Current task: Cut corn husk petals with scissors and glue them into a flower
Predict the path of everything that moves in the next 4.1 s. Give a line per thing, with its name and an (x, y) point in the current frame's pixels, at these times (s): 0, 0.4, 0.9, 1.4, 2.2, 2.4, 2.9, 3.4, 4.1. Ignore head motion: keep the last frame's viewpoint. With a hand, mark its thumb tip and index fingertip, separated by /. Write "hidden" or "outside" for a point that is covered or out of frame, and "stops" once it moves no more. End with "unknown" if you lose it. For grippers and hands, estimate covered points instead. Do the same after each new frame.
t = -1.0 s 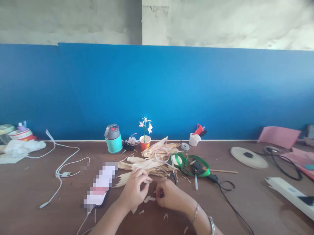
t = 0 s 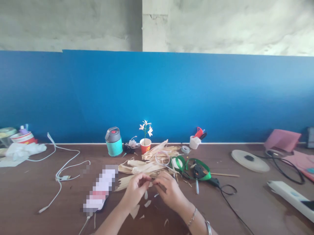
left hand: (151, 181)/(151, 181) (152, 180)/(150, 180) (150, 182)/(151, 185) (150, 182)/(150, 187) (143, 177)/(144, 179) (150, 179)/(152, 176) (150, 179)/(151, 185) stops
right hand: (157, 184)/(154, 188) (157, 183)/(150, 183) (157, 183)/(154, 185) (158, 182)/(157, 187) (162, 177)/(161, 183) (159, 178)/(157, 183) stops

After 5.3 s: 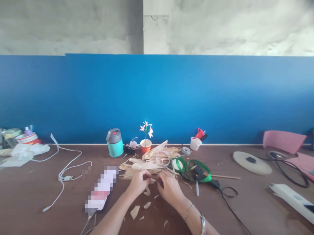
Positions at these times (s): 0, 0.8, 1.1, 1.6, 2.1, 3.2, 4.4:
black-handled scissors: hidden (178, 177) (180, 177) (173, 171) (170, 165) (159, 180) (155, 183)
small corn husk petal: (148, 191) (148, 191) (148, 191) (148, 191) (150, 191) (150, 174) (150, 173)
left hand: (148, 180)/(151, 179) (144, 178)/(148, 176) (147, 181)/(152, 181) (147, 182)/(150, 179) (145, 189)/(147, 188) (152, 172)/(148, 179) (151, 171)/(148, 179)
right hand: (162, 181)/(158, 183) (184, 181)/(179, 178) (187, 183)/(182, 173) (179, 178)/(174, 170) (172, 171)/(170, 163) (154, 184)/(156, 180) (150, 189)/(152, 185)

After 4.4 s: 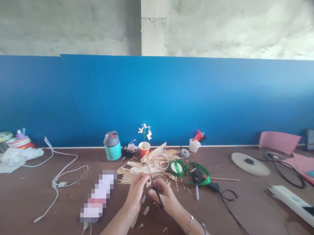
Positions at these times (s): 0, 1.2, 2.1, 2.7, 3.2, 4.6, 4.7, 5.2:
black-handled scissors: (154, 187) (153, 186) (159, 183) (167, 175) (166, 177) (158, 185) stops
small corn husk petal: (149, 178) (149, 177) (149, 177) (157, 181) (155, 180) (151, 175) stops
left hand: (150, 175)/(147, 183) (149, 177)/(147, 183) (150, 178)/(146, 182) (152, 180)/(153, 180) (153, 182)/(154, 183) (149, 174)/(148, 181) (148, 173)/(147, 179) (147, 173)/(147, 178)
right hand: (149, 194)/(151, 189) (148, 194)/(152, 190) (151, 186)/(155, 185) (160, 178)/(164, 175) (159, 178)/(161, 176) (152, 190)/(154, 186) (152, 193)/(153, 189) (152, 193)/(153, 190)

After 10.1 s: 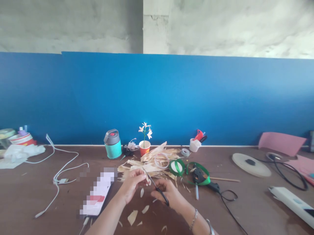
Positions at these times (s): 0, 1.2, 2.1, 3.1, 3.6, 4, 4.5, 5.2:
black-handled scissors: (156, 187) (159, 183) (163, 182) stops
long corn husk petal: (148, 183) (148, 183) (148, 183) (148, 183) (148, 179) (153, 181) (159, 186) hidden
small corn husk petal: (147, 177) (145, 177) (155, 192) stops
narrow corn husk petal: (142, 193) (142, 193) (142, 193) (142, 193) (142, 193) (142, 193) (144, 193) (155, 186)
left hand: (148, 176)/(144, 179) (148, 176)/(145, 177) (149, 186)/(152, 187) (145, 177)/(146, 176) (147, 178)/(149, 180) (151, 178)/(152, 181) (143, 194)/(140, 193) (151, 189)/(153, 189)
right hand: (149, 195)/(154, 193) (152, 188)/(157, 187) (155, 183)/(159, 182) (157, 184)/(160, 178) (162, 184)/(160, 178) (155, 185)/(158, 178) (164, 184)/(161, 176) (156, 185)/(159, 179)

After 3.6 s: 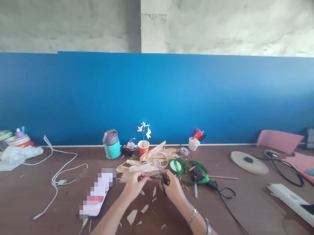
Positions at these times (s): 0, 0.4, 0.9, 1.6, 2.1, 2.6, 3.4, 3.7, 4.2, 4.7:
long corn husk petal: (148, 179) (152, 181) (158, 186) hidden hidden hidden hidden hidden hidden hidden
narrow corn husk petal: (142, 193) (142, 193) (143, 192) (154, 185) (155, 189) (155, 189) (155, 189) (155, 189) hidden hidden
wide corn husk petal: (145, 209) (145, 209) (145, 209) (145, 209) (146, 204) (155, 184) (154, 179) (150, 175) (156, 183) (156, 183)
left hand: (147, 178)/(148, 180) (150, 177)/(152, 180) (142, 193)/(140, 192) (150, 188)/(153, 188) (147, 201)/(149, 202) (155, 181)/(154, 184) (156, 182)/(152, 183) (153, 177)/(150, 180) (155, 183)/(157, 188) (158, 183)/(154, 187)
right hand: (161, 183)/(159, 177) (154, 184)/(158, 177) (163, 183)/(160, 175) (155, 184)/(158, 179) (161, 187)/(158, 179) (158, 187)/(157, 181) (154, 185)/(158, 176) (154, 184)/(159, 176) (156, 182)/(160, 175) (156, 186)/(158, 178)

